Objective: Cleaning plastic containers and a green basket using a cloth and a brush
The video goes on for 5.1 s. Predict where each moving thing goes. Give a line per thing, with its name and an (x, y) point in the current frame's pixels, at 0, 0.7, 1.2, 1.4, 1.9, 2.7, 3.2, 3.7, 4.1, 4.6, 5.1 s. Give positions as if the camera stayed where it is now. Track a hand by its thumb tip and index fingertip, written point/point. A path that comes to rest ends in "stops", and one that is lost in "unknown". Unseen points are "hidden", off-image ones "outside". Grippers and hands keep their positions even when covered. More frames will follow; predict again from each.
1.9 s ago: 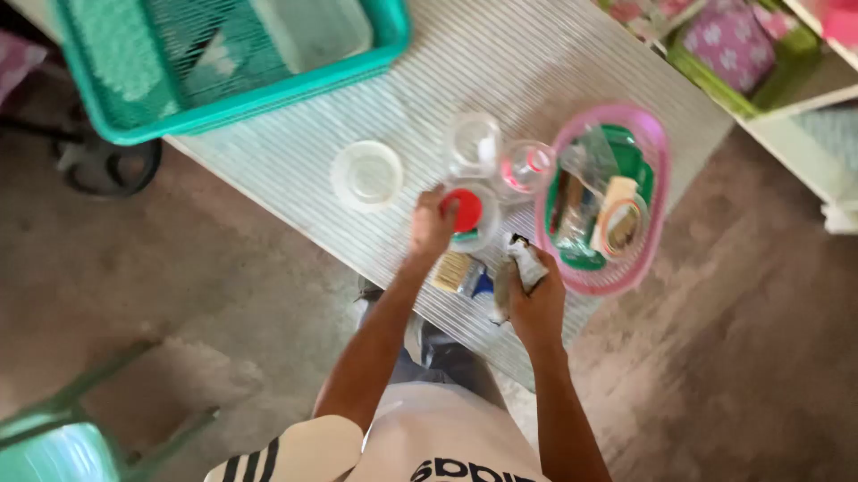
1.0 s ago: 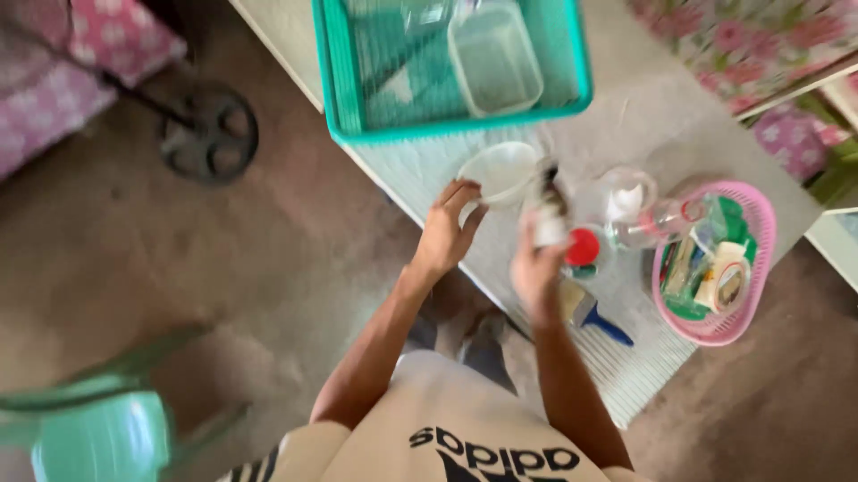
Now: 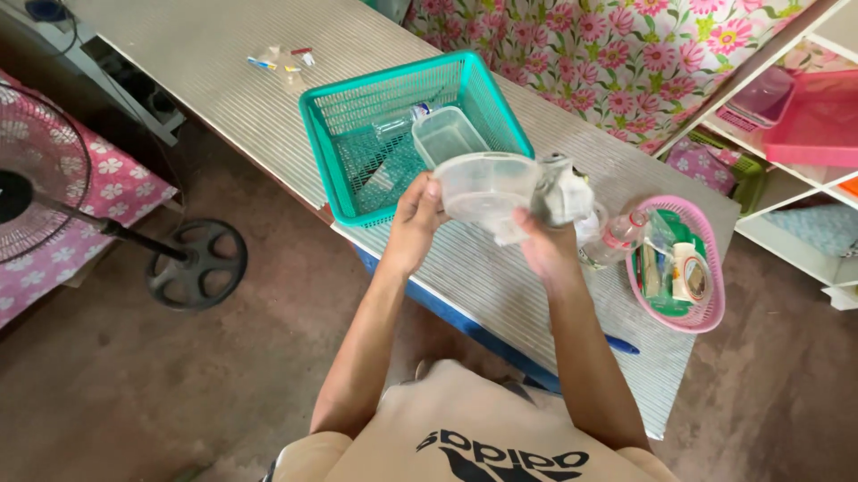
white and black cloth: (560, 195) (562, 203) (574, 250) (586, 249) (608, 241) (578, 298) (574, 274) (595, 217) (537, 221) (644, 184) (570, 182)
round clear plastic container: (487, 189) (476, 218) (562, 253) (563, 251) (564, 260) (547, 273) (550, 258) (560, 229) (533, 216) (538, 217) (528, 200)
left hand: (431, 183)/(451, 180) (430, 214)/(460, 185) (539, 226)/(581, 236) (593, 241)/(581, 217) (544, 246)/(560, 229) (529, 254)/(554, 242) (532, 236)/(564, 236) (561, 216)/(545, 194) (505, 190)/(517, 189) (508, 186)/(507, 212) (543, 171)/(537, 194)
right hand: (507, 210)/(531, 175) (557, 203)/(557, 193) (581, 281)/(566, 256) (591, 274)/(589, 256) (603, 259)/(599, 246) (598, 309)/(575, 295) (595, 296)/(567, 270) (587, 213)/(594, 204) (516, 239)/(528, 219) (628, 183)/(656, 170) (547, 201)/(541, 171)

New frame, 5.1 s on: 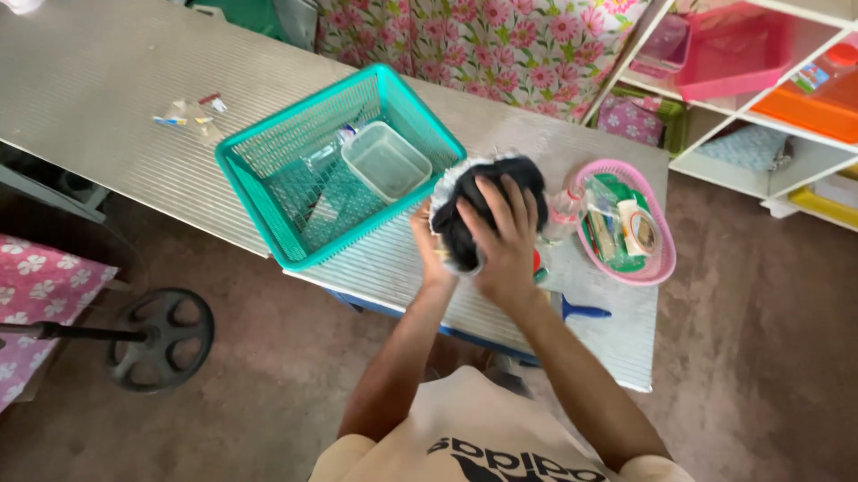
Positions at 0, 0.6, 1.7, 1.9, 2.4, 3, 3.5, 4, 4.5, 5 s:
white and black cloth: (483, 204) (520, 193) (487, 256) (482, 266) (560, 275) (574, 273) (589, 289) (485, 248) (412, 177) (444, 135)
round clear plastic container: (456, 221) (462, 218) (479, 230) (465, 239) (512, 296) (516, 276) (545, 254) hidden hidden hidden
left hand: (461, 192)/(460, 216) (464, 204)/(448, 194) (439, 231)/(449, 214) (449, 242)/(433, 229) (500, 293)/(480, 285) (500, 280)/(480, 275) (521, 271)/(516, 264) (438, 214)/(436, 206) (393, 188)/(375, 189) (355, 160)/(352, 163)
right hand: (466, 227)/(453, 199) (455, 208)/(520, 186) (467, 276)/(478, 259) (470, 290)/(477, 266) (552, 270)/(570, 270) (573, 265)/(573, 263) (585, 284)/(593, 283) (492, 257)/(478, 237) (406, 172)/(414, 170) (436, 143)/(446, 133)

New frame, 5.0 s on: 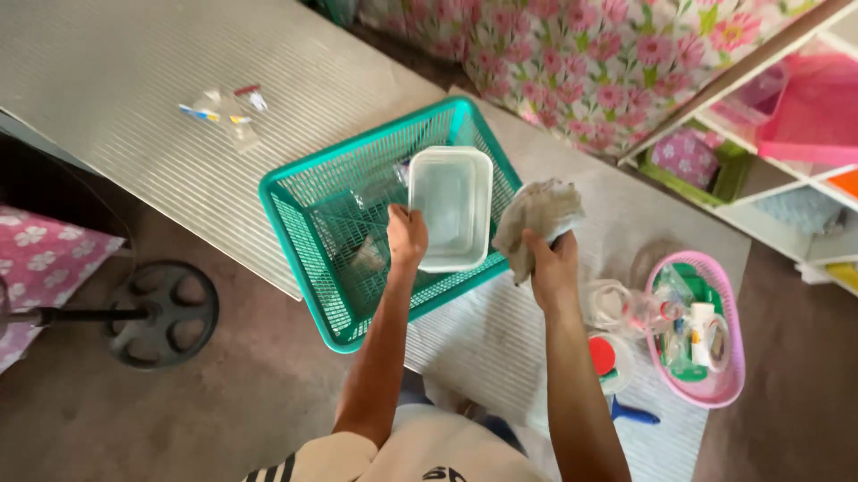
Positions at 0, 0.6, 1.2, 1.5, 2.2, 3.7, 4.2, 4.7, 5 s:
white and black cloth: (536, 221) (594, 302) (586, 314) (531, 353) (596, 378) (493, 362) (597, 270) (599, 262) (558, 265)
large rectangular clear container: (449, 209) (553, 285) (598, 377) (555, 367) (507, 368) (516, 290) (561, 279) (523, 268) (488, 278)
small rectangular clear container: hidden hidden hidden hidden hidden hidden (465, 297) (414, 255) (396, 244)
left hand: (412, 212)/(407, 212) (514, 294)/(490, 263) (557, 365)/(547, 326) (524, 373)/(506, 330) (467, 359)/(450, 326) (497, 340)/(488, 293) (426, 285)/(472, 250) (399, 267)/(406, 276) (395, 252)/(418, 262)
right hand: (527, 232)/(537, 216) (603, 320)/(606, 293) (562, 338)/(571, 304) (503, 385)/(506, 344) (581, 378)/(610, 365) (534, 338)/(531, 322) (599, 291)/(619, 258) (564, 272)/(590, 253) (530, 277)/(539, 259)

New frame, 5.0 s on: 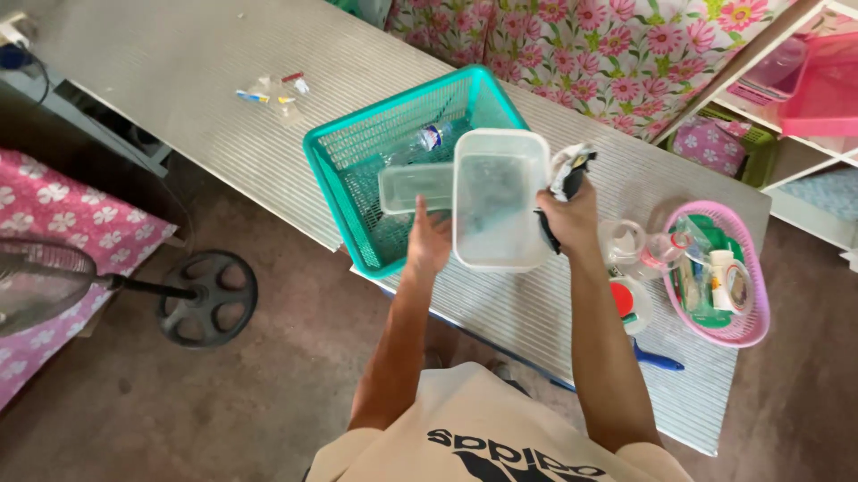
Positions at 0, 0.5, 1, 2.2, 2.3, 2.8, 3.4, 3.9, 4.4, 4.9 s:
white and black cloth: (567, 181) (502, 178) (523, 177) (524, 222) (525, 229) (665, 144) (612, 160) (617, 146) (560, 128) (561, 106)
large rectangular clear container: (501, 199) (509, 183) (528, 194) (534, 168) (548, 172) (586, 230) (551, 209) (570, 224) (542, 168) (516, 195)
left hand: (416, 190)/(438, 211) (474, 192)/(451, 167) (489, 195)/(472, 161) (496, 166)/(479, 134) (500, 170)/(494, 137) (536, 184)/(525, 219) (504, 171)/(512, 215) (481, 168)/(503, 174) (444, 159)/(467, 165) (436, 166)/(456, 179)
right hand: (542, 195)/(549, 177) (512, 216)/(518, 155) (483, 223)/(516, 176) (493, 276)/(499, 237) (508, 253)/(509, 236) (645, 150)/(656, 142) (600, 162)/(606, 151) (599, 153)/(593, 148) (552, 159)/(554, 128) (564, 130)/(572, 100)

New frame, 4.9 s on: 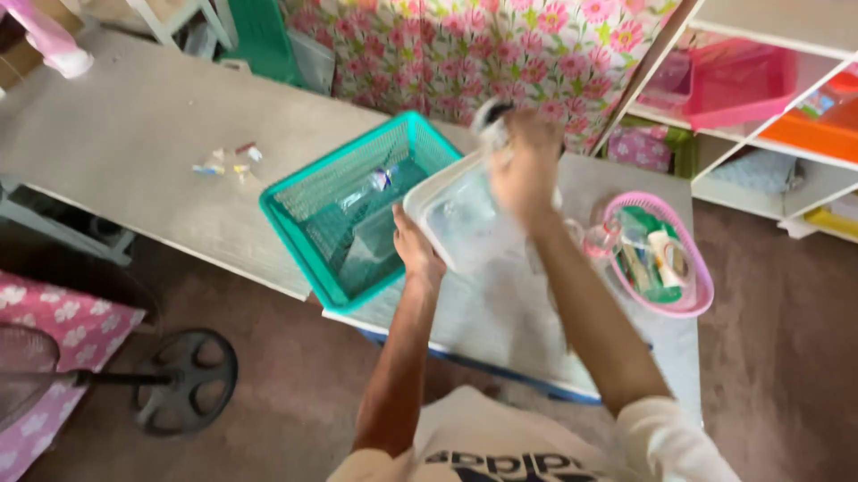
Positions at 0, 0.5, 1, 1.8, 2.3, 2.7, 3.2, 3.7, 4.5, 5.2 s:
white and black cloth: (493, 127) (515, 150) (547, 164) (683, 236) (638, 252) (706, 188) (647, 228) (600, 239) (471, 184) (489, 218)
large rectangular clear container: (472, 212) (460, 218) (514, 248) (607, 261) (613, 232) (621, 237) (591, 248) (529, 260) (454, 218) (456, 257)
left hand: (395, 196)/(416, 206) (382, 203)/(400, 216) (445, 219)/(446, 216) (543, 233)/(562, 264) (556, 232)/(558, 233) (551, 236)/(569, 222) (537, 264)/(534, 253) (475, 289)/(486, 275) (386, 230)/(408, 226) (347, 221)/(385, 211)
right hand: (500, 148)/(501, 121) (515, 171)/(529, 143) (512, 173)/(557, 158) (659, 255)/(709, 211) (589, 277)/(632, 231) (677, 204)/(706, 173) (578, 272)/(610, 218) (562, 267)/(591, 216) (430, 236)/(434, 183) (470, 201)/(466, 201)

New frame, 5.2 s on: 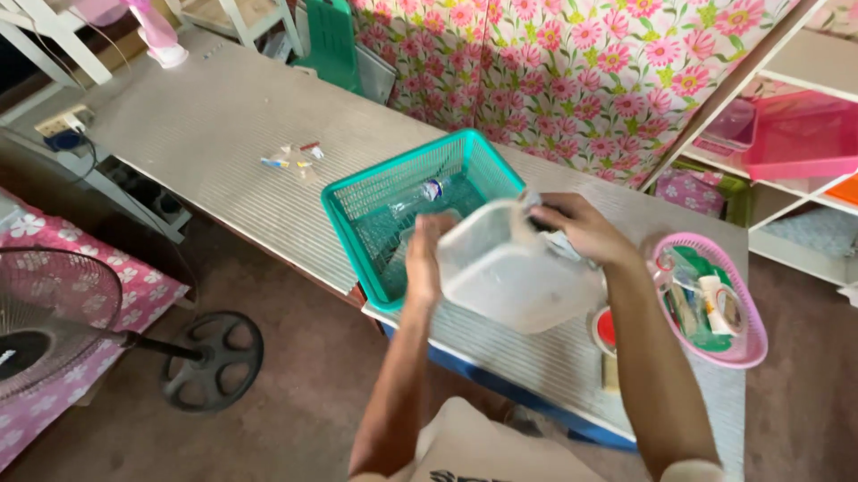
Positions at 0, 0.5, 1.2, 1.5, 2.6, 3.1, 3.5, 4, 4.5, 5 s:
white and black cloth: (552, 230) (544, 194) (627, 243) (667, 243) (602, 258) (636, 238) (632, 255) (637, 222) (645, 208) (621, 210)
large rectangular clear container: (516, 265) (513, 253) (597, 248) (618, 273) (575, 259) (565, 250) (572, 233) (579, 256) (617, 290) (593, 279)
left hand: (416, 221)/(450, 217) (454, 217)/(469, 252) (522, 245)/(544, 271) (547, 254)/(560, 272) (498, 269)/(522, 276) (482, 272)/(504, 270) (487, 269)/(502, 261) (532, 234)/(535, 240) (573, 250)/(580, 271) (528, 263)/(538, 287)
right hand: (536, 213)/(530, 213) (524, 202)/(534, 191) (585, 286)/(593, 246) (638, 258)/(635, 232) (575, 295)/(576, 256) (630, 241)/(648, 222) (633, 236)/(630, 225) (639, 223)/(635, 212) (636, 230)/(631, 208) (630, 230)/(621, 229)

